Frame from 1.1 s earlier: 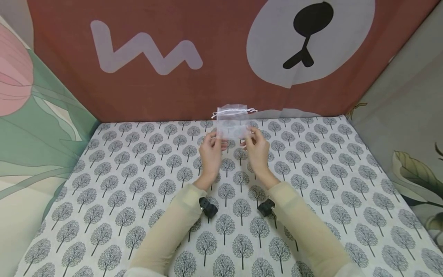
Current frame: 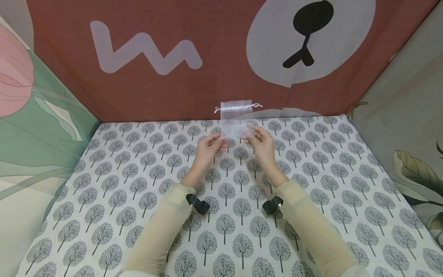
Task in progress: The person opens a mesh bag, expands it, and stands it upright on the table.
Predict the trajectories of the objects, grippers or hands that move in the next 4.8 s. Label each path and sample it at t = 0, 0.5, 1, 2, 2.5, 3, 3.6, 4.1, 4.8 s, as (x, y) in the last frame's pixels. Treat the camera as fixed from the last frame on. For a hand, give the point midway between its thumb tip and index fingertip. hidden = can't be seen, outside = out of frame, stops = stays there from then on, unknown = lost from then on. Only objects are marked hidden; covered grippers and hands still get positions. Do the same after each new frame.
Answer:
white mesh drawstring bag: (237, 119) (237, 119) (234, 118) (229, 130) (232, 129) (233, 132) (232, 134) (231, 138) (235, 139)
left hand: (225, 136) (224, 136) (225, 137) (230, 140) (230, 142) (230, 143) (230, 147) (230, 144) (229, 140)
right hand: (251, 129) (250, 130) (242, 136) (243, 139) (241, 143) (243, 141) stops

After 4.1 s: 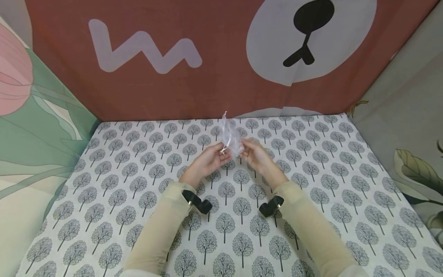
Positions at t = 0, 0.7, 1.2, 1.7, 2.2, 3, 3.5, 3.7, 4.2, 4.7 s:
white mesh drawstring bag: (231, 137) (235, 139) (236, 139) (235, 140) (233, 140) (233, 143) (232, 144) (232, 144) (231, 146) (231, 149)
left hand: (230, 143) (229, 140) (230, 140) (228, 140) (228, 140) (225, 145) (224, 146) (225, 146) (226, 149) (228, 151)
right hand: (242, 141) (242, 138) (244, 136) (243, 138) (242, 138) (242, 143) (242, 144) (242, 144) (242, 146) (239, 150)

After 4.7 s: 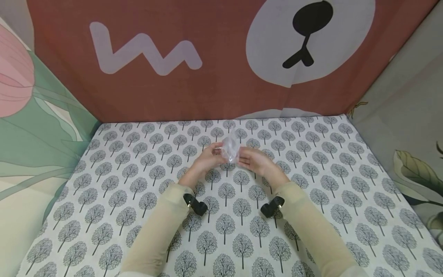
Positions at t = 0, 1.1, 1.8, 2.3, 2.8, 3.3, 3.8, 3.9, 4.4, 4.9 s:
left hand: (228, 152) (225, 157) (224, 156) (224, 141) (230, 146) (231, 154) (227, 160) (228, 160) (227, 159) (225, 158)
right hand: (239, 151) (241, 154) (242, 152) (243, 139) (238, 145) (238, 152) (237, 157) (235, 157) (238, 162) (240, 162)

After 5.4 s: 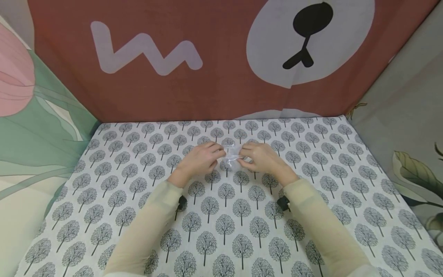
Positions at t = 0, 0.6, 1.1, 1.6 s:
right hand: (241, 160) (238, 157) (237, 152) (237, 151)

